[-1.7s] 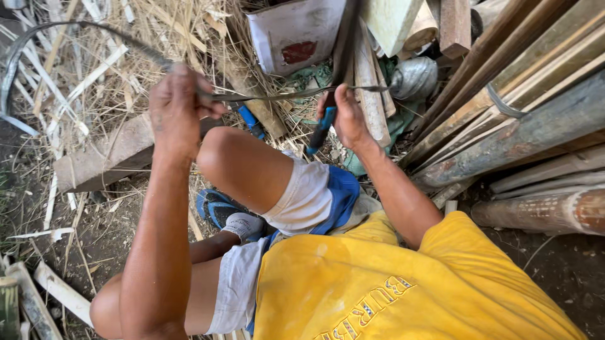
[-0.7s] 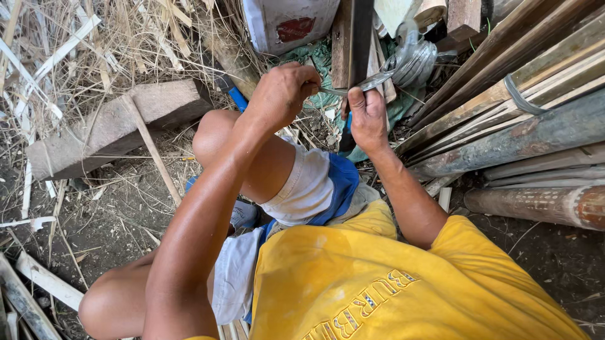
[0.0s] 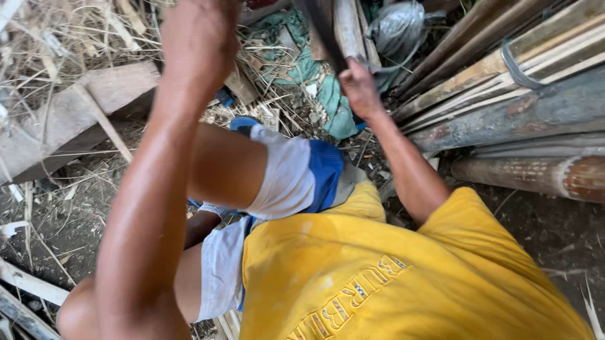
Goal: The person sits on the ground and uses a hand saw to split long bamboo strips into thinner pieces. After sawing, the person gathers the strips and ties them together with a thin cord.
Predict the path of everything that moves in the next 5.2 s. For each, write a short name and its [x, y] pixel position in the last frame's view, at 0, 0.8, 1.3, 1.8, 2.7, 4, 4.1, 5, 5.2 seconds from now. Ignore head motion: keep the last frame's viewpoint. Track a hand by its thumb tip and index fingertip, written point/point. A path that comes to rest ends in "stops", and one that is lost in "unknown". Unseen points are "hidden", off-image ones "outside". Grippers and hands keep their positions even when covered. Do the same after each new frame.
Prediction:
machete with blue and black handle: [331, 47] [209, 85] stops
thin grey tying strap: [286, 44] [272, 16] [157, 91] [118, 159] [117, 173] [190, 123] [171, 148] [167, 150] [148, 181]
thin grey tying strap: hidden hidden hidden hidden [104, 217] hidden hidden hidden [134, 295]
left hand: [228, 10]/[225, 7] [256, 19]/[262, 3] [159, 90]/[142, 97] [134, 160]/[131, 166] [119, 182]/[111, 183] unknown
right hand: [345, 69]/[338, 71] [279, 29]/[285, 9] [158, 98]/[164, 80] [117, 165]/[114, 144] [124, 175]/[117, 168] [184, 138]/[198, 130] [169, 152]/[183, 142] [147, 154]/[162, 154] [137, 189]/[153, 190]

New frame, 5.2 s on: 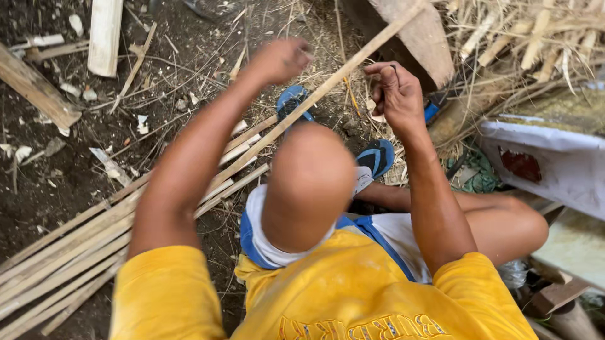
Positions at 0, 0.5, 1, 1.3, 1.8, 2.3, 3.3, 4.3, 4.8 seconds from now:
thin grey tying strap: [389, 77] [347, 37] [311, 92] [285, 87] [279, 77] [289, 78] [292, 75] [276, 68] [278, 64]
bundle of long split bamboo strips: [109, 231] [109, 231] [109, 231] [62, 241] [64, 238] [71, 220] [83, 198] [98, 198] [94, 202]
left hand: [311, 60]/[308, 46] [317, 122]/[315, 104] [190, 167]/[186, 158] [213, 195]/[219, 186] [235, 184]/[235, 174] [257, 175]/[247, 144] [262, 118]/[258, 85] [236, 148]/[236, 152] [253, 151]/[255, 153]
right hand: [385, 68]/[368, 74] [334, 37]/[334, 43] [308, 107]/[309, 91] [279, 103]/[280, 96] [273, 94]/[275, 90] [285, 93]/[287, 90] [281, 52]/[269, 75] [254, 73]/[264, 76] [257, 72]/[268, 75]

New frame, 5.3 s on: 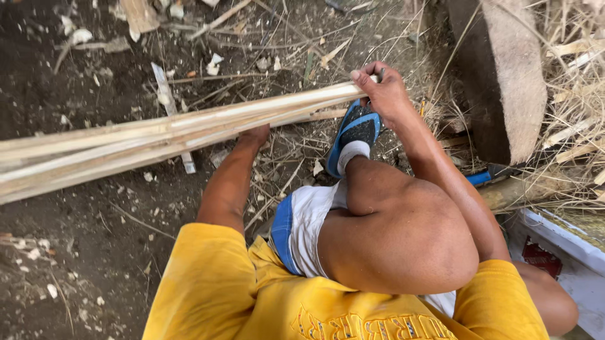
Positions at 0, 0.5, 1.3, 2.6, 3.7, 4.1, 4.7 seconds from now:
thin grey tying strap: [378, 76] [483, 43] outside hidden [525, 110] [505, 113] [384, 158]
bundle of long split bamboo strips: [156, 139] [213, 141] [318, 133] [297, 131] [360, 128] [350, 132] [343, 134]
left hand: [266, 107]/[264, 101] [339, 138]/[352, 109] [436, 82]/[426, 75] [385, 139]/[391, 99] [385, 143]/[388, 118] [379, 139]/[378, 128] [398, 110]/[392, 130]
right hand: [354, 70]/[358, 77] [457, 37]/[457, 48] outside outside/[574, 90] [503, 83]/[492, 80] [437, 144]/[433, 137] [394, 166]/[387, 163]

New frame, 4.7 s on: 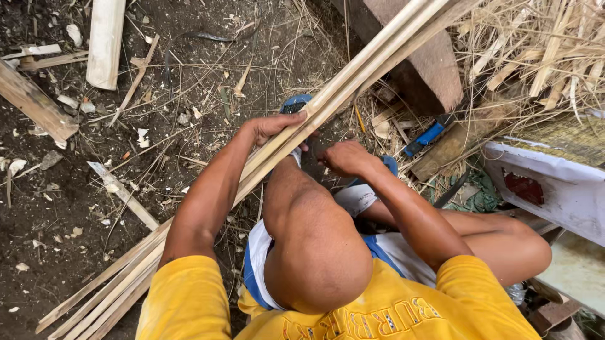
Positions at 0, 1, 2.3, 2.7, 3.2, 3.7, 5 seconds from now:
thin grey tying strap: [320, 159] [339, 145] [314, 102] [316, 102] [330, 106] [325, 110] [323, 97]
bundle of long split bamboo strips: [269, 156] [276, 154] [281, 142] [281, 139] [274, 135] [275, 138] [275, 142]
left hand: [304, 115]/[314, 131] [305, 106]/[314, 104] [302, 78]/[303, 88] [304, 73]/[309, 77] [318, 97]/[323, 98] [321, 96]/[321, 97] [316, 90]/[312, 93]
right hand: [330, 162]/[325, 161] [338, 146]/[344, 153] [324, 122]/[333, 99] [333, 125]/[335, 134] [336, 110]/[335, 115] [336, 119]/[338, 121] [332, 88]/[337, 90]

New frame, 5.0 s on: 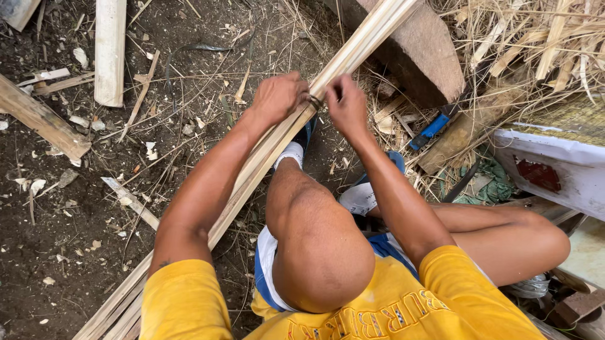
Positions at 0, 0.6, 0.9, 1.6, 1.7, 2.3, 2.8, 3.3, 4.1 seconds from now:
bundle of long split bamboo strips: [269, 151] [269, 156] [266, 158] [282, 144] [283, 144] [277, 153] [275, 154] [272, 158] [270, 158]
left hand: [305, 95]/[302, 97] [296, 92]/[296, 96] [287, 91]/[286, 95] [294, 68]/[299, 76] [293, 70]/[299, 79] [308, 100]/[308, 90] [306, 97]/[307, 82] [308, 95]/[306, 88] [304, 102]/[307, 104]
right hand: [321, 92]/[327, 92] [324, 112]/[331, 119] [321, 120]/[326, 125] [326, 107]/[327, 124] [320, 111]/[327, 125] [313, 100]/[322, 87] [315, 95]/[319, 90] [317, 87]/[315, 87] [308, 104]/[317, 104]

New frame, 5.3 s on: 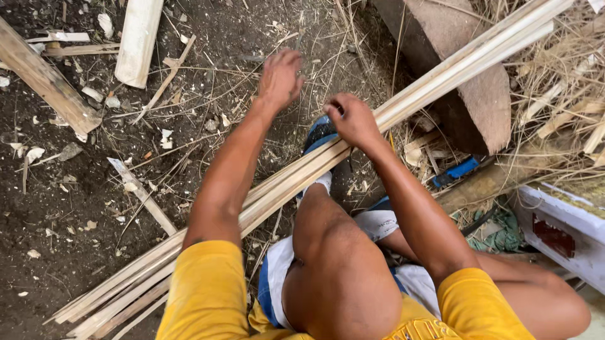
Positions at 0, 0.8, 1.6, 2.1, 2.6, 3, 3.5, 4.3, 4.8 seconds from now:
thin grey tying strap: [348, 151] [363, 115] hidden hidden hidden hidden hidden hidden hidden
thin grey tying strap: [255, 59] [555, 110] hidden hidden hidden hidden hidden hidden [379, 162]
bundle of long split bamboo strips: [307, 170] [321, 144] [406, 98] [403, 75] [390, 76] [405, 75] [392, 76] [418, 83] [422, 93]
left hand: [303, 80]/[304, 59] [328, 154]/[326, 128] [344, 155]/[333, 103] [345, 159]/[339, 119] [324, 153]/[316, 126] [326, 159]/[318, 130] [308, 160]/[300, 133] [359, 118]/[353, 104] [368, 140]/[359, 112]
right hand: [325, 104]/[328, 105] [494, 107]/[483, 107] [396, 113]/[376, 103] [399, 74]/[395, 82] [381, 107]/[350, 101] [385, 114]/[352, 103] [350, 123]/[336, 115] [409, 97]/[418, 99] [407, 119]/[400, 108]

